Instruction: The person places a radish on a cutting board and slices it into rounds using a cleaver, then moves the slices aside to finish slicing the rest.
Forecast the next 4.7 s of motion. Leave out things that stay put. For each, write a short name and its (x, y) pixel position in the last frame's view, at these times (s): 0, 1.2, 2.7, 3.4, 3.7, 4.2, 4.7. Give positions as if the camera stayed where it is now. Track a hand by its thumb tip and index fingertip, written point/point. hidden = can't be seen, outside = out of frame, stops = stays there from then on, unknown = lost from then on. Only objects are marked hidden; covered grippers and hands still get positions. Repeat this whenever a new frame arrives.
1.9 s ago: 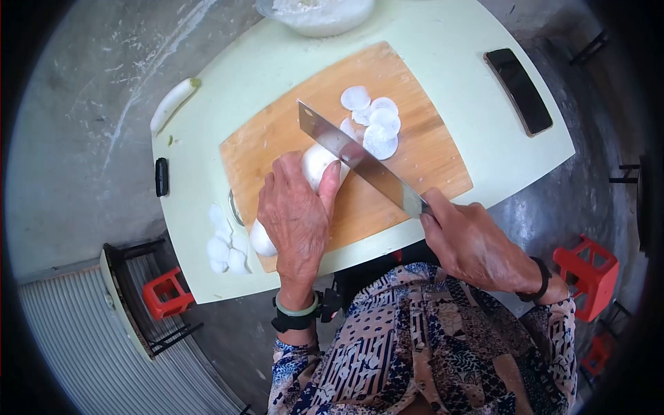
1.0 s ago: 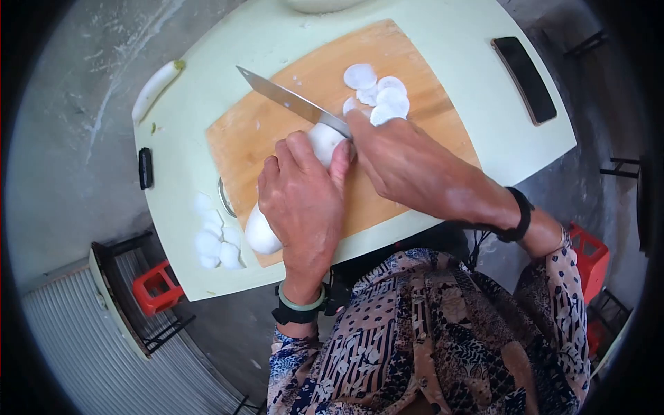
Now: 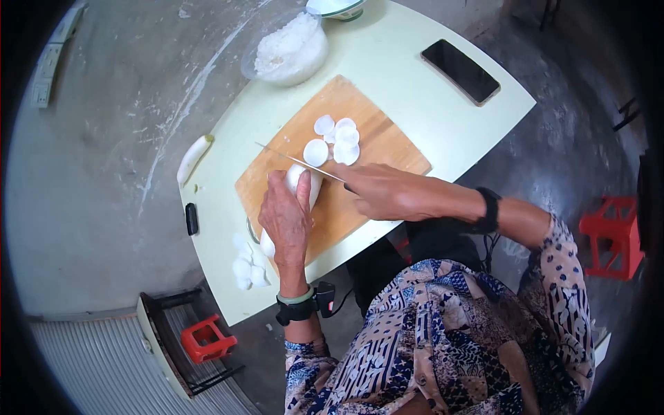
steel cleaver with black handle: (313, 168) (329, 210) (303, 174) (321, 212) (325, 219) (310, 211) (317, 208)
left hand: (306, 175)/(286, 180) (301, 201)/(278, 188) (301, 185)/(282, 186) (306, 199)/(283, 191) (310, 208)/(279, 195) (310, 207)/(281, 188) (302, 197)/(283, 185)
right hand: (351, 191)/(341, 178) (394, 264)/(386, 213) (344, 209)/(348, 193) (391, 267)/(383, 216) (399, 274)/(386, 220) (380, 251)/(371, 211) (379, 256)/(377, 221)

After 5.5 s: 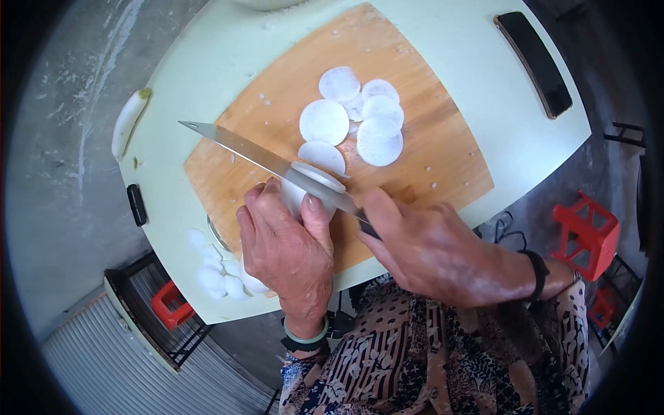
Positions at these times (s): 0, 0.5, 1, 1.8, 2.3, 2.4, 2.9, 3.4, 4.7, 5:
steel cleaver with black handle: (282, 167) (317, 185) (328, 177) (334, 226) (292, 201) (324, 216) (306, 201) (280, 163) (282, 205) (323, 225)
left hand: (308, 198)/(275, 187) (304, 192)/(275, 188) (306, 197)/(270, 186) (294, 206)/(263, 199) (294, 211)/(266, 201) (293, 212)/(267, 201) (297, 203)/(270, 199) (307, 197)/(272, 194) (297, 207)/(266, 199) (293, 209)/(261, 198)
right hand: (367, 243)/(372, 213) (400, 250)/(409, 236) (399, 230)/(407, 210) (433, 303)/(432, 259) (392, 277)/(401, 243) (412, 287)/(426, 262) (393, 265)/(404, 243) (362, 215)/(366, 205) (382, 264)/(389, 243) (421, 292)/(430, 273)

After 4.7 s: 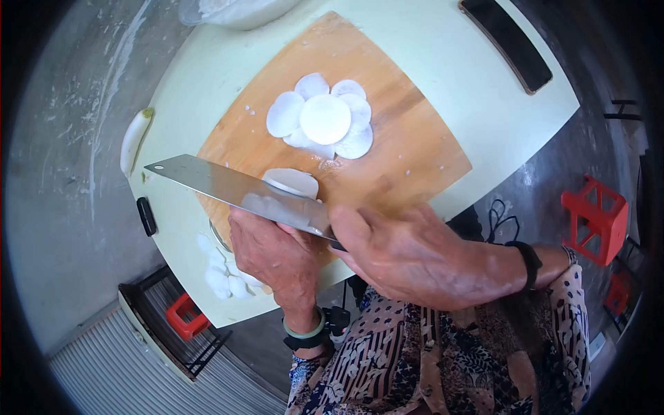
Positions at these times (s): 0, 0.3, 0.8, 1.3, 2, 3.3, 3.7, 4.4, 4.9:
steel cleaver with black handle: (259, 199) (302, 218) (307, 181) (335, 209) (321, 224) (308, 204) (314, 224) (279, 214) (288, 207)
large peeled white radish: (275, 222) (272, 221) (272, 225) (265, 227) (265, 221) (265, 226) (267, 221) (263, 217) (262, 218)
left hand: (281, 204)/(253, 198) (277, 205)/(248, 197) (280, 199)/(253, 197) (306, 217)/(244, 189) (280, 208)/(244, 195) (282, 202)/(246, 194) (279, 204)/(244, 201) (274, 211)/(242, 200) (265, 207)/(229, 189)
right hand: (357, 252)/(359, 229) (402, 280)/(408, 259) (382, 242)/(396, 222) (427, 277)/(427, 244) (426, 296)/(425, 252) (405, 266)/(413, 241) (411, 295)/(419, 261) (382, 278)/(385, 242) (377, 269)/(382, 238)

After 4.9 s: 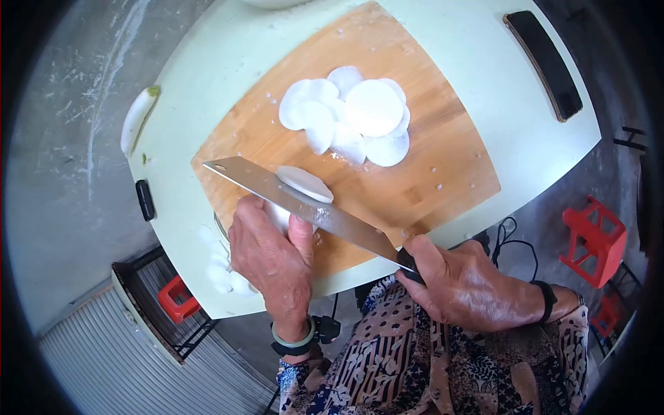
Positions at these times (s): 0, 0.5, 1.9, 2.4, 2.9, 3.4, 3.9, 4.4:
steel cleaver with black handle: (311, 211) (274, 179) (320, 224) (323, 230) (270, 199) (277, 200) (303, 201) (314, 205)
large peeled white radish: (280, 220) (280, 221) (280, 225) (279, 222) (280, 224) (278, 224) (274, 228) (273, 231)
left hand: (285, 208)/(244, 185) (296, 199)/(261, 194) (286, 214)/(264, 198) (285, 217)/(259, 201) (293, 205)/(256, 199) (289, 210)/(256, 197) (290, 205)/(258, 193) (289, 198)/(264, 204)
right hand: (399, 283)/(411, 254) (353, 238)/(365, 211) (418, 297)/(430, 272) (423, 304)/(437, 275) (368, 261)/(380, 238) (374, 264)/(378, 244) (381, 275)/(392, 248) (388, 269)/(406, 249)

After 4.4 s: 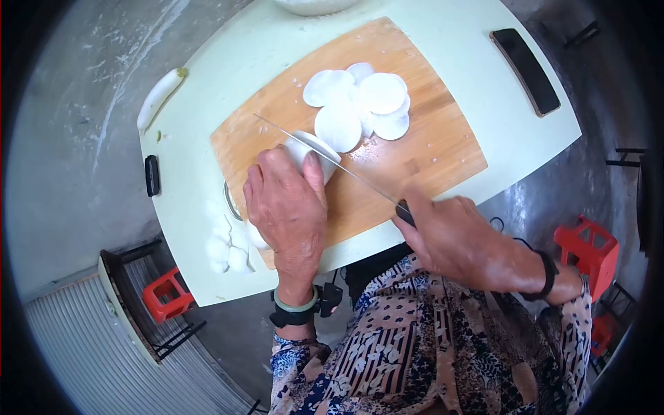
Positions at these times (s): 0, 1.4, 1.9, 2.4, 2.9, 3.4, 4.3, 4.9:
steel cleaver with black handle: (334, 163) (375, 143) (381, 150) (385, 157) (351, 181) (341, 191) (323, 174) (326, 160)
large peeled white radish: (290, 189) (283, 188) (301, 183) (300, 190) (310, 176) (304, 181) (310, 177) (312, 179)
left hand: (310, 159)/(287, 162) (324, 174)/(287, 148) (343, 165)/(303, 141) (325, 157)/(295, 136) (323, 162)/(298, 145) (321, 181)/(284, 160) (329, 167)/(294, 169) (317, 171)/(297, 166)
right hand: (397, 225)/(413, 209) (422, 200)/(432, 189) (427, 204)/(435, 191) (437, 219)/(443, 201) (429, 255)/(434, 211) (421, 258)/(428, 226) (395, 244)/(409, 216) (395, 228)/(405, 210)

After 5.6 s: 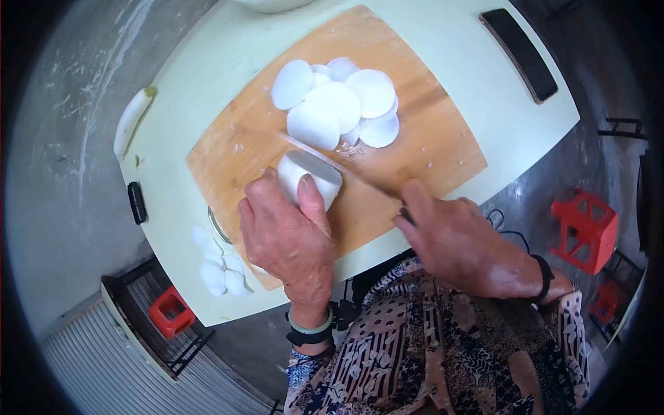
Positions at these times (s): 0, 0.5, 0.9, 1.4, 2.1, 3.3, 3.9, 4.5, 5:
steel cleaver with black handle: (332, 164) (340, 208) (336, 218) (302, 183) (333, 180) (355, 230) (305, 188) (310, 178) (329, 184)
left hand: (306, 179)/(272, 174) (302, 193)/(276, 183) (307, 200)/(261, 181) (306, 196)/(280, 183) (322, 187)/(275, 176) (318, 197)/(263, 177) (333, 193)/(268, 179) (323, 188)/(267, 171) (310, 186)/(259, 175)
right hand: (404, 223)/(411, 206) (424, 278)/(441, 258) (428, 280)/(441, 264) (386, 248)/(404, 228) (416, 247)/(434, 232) (436, 286)/(443, 264) (388, 252)/(395, 229) (387, 242)/(394, 223) (406, 245)/(406, 227)

